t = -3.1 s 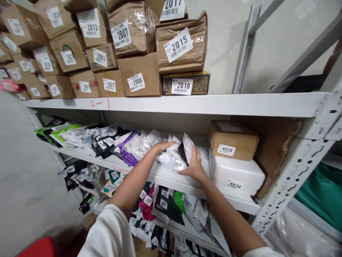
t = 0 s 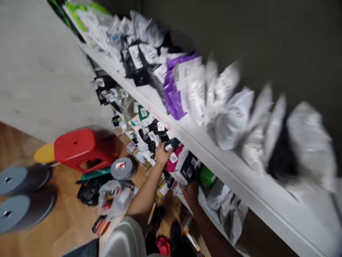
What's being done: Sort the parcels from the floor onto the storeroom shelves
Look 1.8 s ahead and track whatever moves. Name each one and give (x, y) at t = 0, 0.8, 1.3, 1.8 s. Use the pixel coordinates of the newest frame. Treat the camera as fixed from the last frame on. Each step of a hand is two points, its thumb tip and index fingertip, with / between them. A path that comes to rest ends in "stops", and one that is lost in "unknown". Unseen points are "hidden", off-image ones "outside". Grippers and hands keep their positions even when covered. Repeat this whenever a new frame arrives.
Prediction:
bunch of black labelled mailer bags: (165, 141) (167, 129) (165, 127) (159, 133)
left hand: (173, 149)/(167, 142) (169, 139)/(163, 131) (167, 137)/(162, 132) (161, 139)/(159, 134)
right hand: (178, 181)/(189, 176) (172, 182)/(189, 174) (173, 181)/(190, 174) (162, 170)/(161, 168)

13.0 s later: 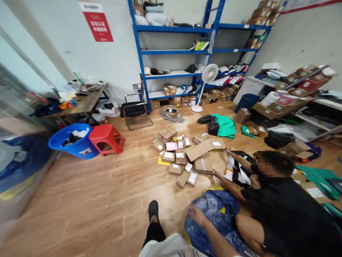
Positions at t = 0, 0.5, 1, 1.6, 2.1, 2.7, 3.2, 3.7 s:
brown cardboard box with white and blue label: (181, 157) (181, 157) (181, 157) (165, 161) stops
small yellow-taped box with white label: hidden hidden (164, 147) (163, 152) (157, 151) stops
pink mailer parcel: (172, 146) (172, 146) (172, 146) (172, 146) (172, 145) (164, 151) (159, 152) (154, 153)

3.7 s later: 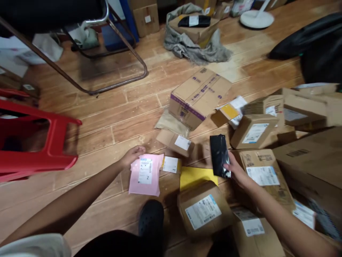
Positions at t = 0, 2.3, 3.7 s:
black plastic parcel with white label: (220, 156) (151, 172) (156, 175)
flat brown box with white label: (175, 142) (196, 152) hidden
small brown box with yellow tape stripe: (226, 114) (226, 114) (200, 158)
left hand: (146, 150)/(147, 151) (143, 169)/(147, 172) (147, 171)/(150, 172)
right hand: (218, 163)/(222, 146) (211, 158)/(202, 154) (219, 174)/(225, 159)

